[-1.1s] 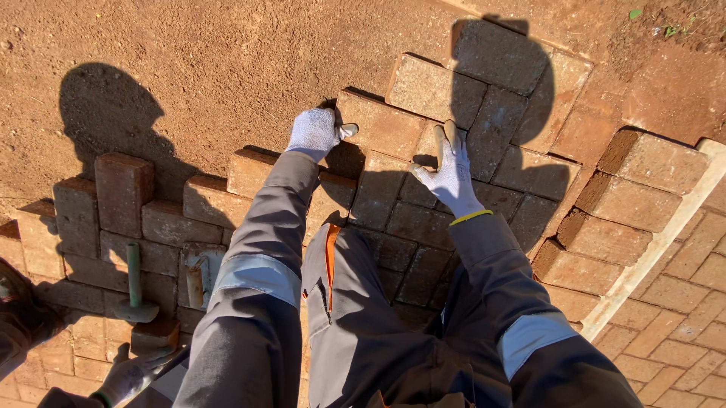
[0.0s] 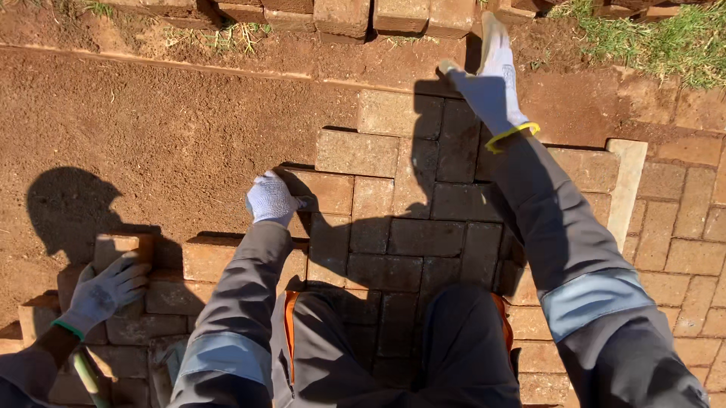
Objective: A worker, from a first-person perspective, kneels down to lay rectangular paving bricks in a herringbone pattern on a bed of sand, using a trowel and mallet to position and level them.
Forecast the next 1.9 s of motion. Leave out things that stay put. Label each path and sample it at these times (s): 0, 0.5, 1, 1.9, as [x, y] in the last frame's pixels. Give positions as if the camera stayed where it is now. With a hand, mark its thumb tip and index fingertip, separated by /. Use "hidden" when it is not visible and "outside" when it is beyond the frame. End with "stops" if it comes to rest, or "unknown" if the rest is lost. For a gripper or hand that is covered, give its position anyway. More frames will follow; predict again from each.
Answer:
left hand: [309, 208]/[268, 182] [310, 206]/[280, 188] [308, 200]/[279, 186] [321, 197]/[280, 177]

